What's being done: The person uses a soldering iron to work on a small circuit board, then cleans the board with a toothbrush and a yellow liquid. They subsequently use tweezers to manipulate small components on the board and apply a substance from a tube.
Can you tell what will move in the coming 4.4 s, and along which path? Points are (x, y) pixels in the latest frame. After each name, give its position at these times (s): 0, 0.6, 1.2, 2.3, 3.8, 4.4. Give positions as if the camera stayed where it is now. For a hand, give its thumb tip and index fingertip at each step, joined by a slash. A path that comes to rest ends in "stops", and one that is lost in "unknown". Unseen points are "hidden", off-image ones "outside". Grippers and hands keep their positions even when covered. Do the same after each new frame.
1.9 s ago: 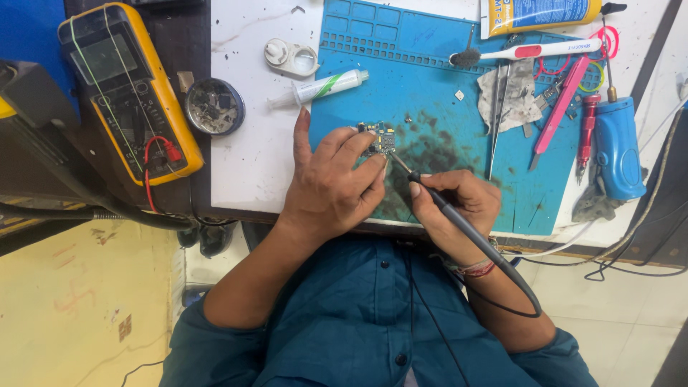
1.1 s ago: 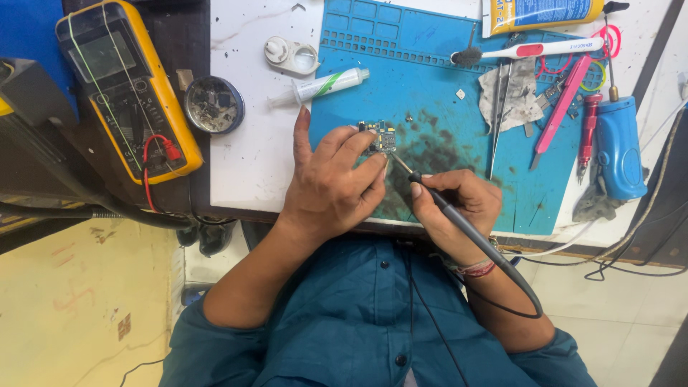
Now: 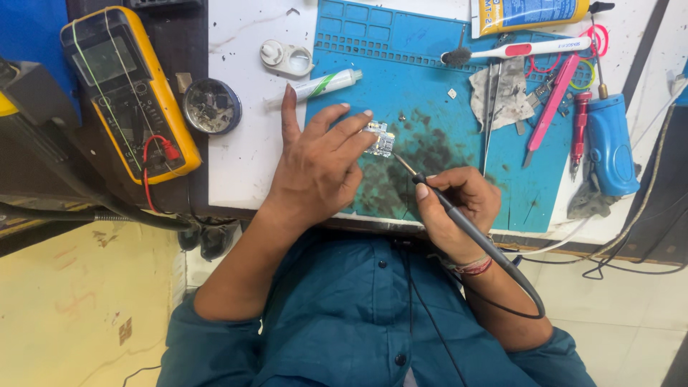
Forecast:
left hand: (355, 161)/(373, 135) (367, 184)/(372, 158) stops

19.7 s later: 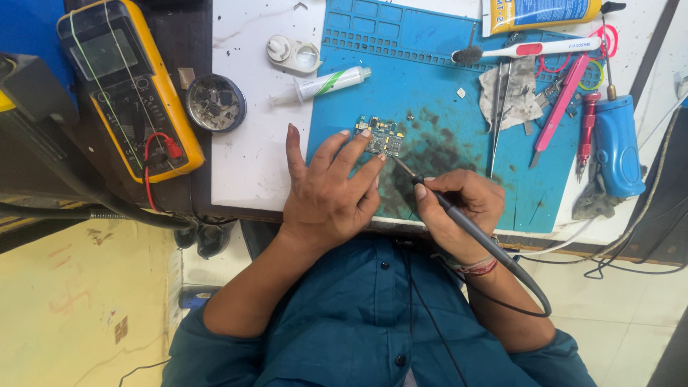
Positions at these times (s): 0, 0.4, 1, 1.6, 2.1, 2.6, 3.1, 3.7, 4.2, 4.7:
gray corded soldering iron: (458, 217) (458, 217) (451, 223) (442, 225) stops
right hand: (422, 185)/(430, 184) (423, 184)/(431, 184) (420, 190)/(432, 186) (413, 192)/(425, 189) stops

